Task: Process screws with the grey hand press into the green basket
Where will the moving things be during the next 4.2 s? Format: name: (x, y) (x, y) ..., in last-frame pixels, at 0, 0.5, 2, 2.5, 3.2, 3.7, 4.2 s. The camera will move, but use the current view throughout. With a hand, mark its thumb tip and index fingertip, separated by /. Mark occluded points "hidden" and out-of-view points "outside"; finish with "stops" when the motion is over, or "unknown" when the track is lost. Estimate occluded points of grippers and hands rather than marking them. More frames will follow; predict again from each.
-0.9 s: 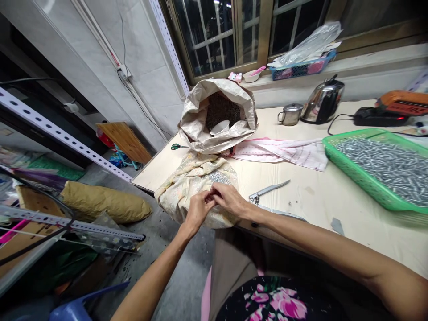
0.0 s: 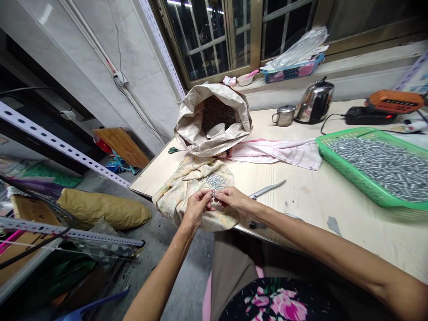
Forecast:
grey hand press: (259, 199) (259, 199) (268, 205) (267, 206) (263, 207) (265, 206) (277, 205)
small metal screw: (213, 194) (210, 198) (254, 215) (254, 216) (254, 216) hidden hidden
left hand: (216, 193)/(214, 192) (214, 194)/(210, 197) (257, 214)/(252, 218) (261, 217)/(251, 223) (259, 217)/(251, 224) (263, 214)/(259, 211) (285, 214)/(281, 204)
right hand: (211, 194)/(218, 202) (212, 196)/(216, 198) (292, 212)/(290, 221) (290, 212)/(289, 223) (287, 223)/(277, 192) (284, 217)/(286, 203) (290, 212)/(291, 207)

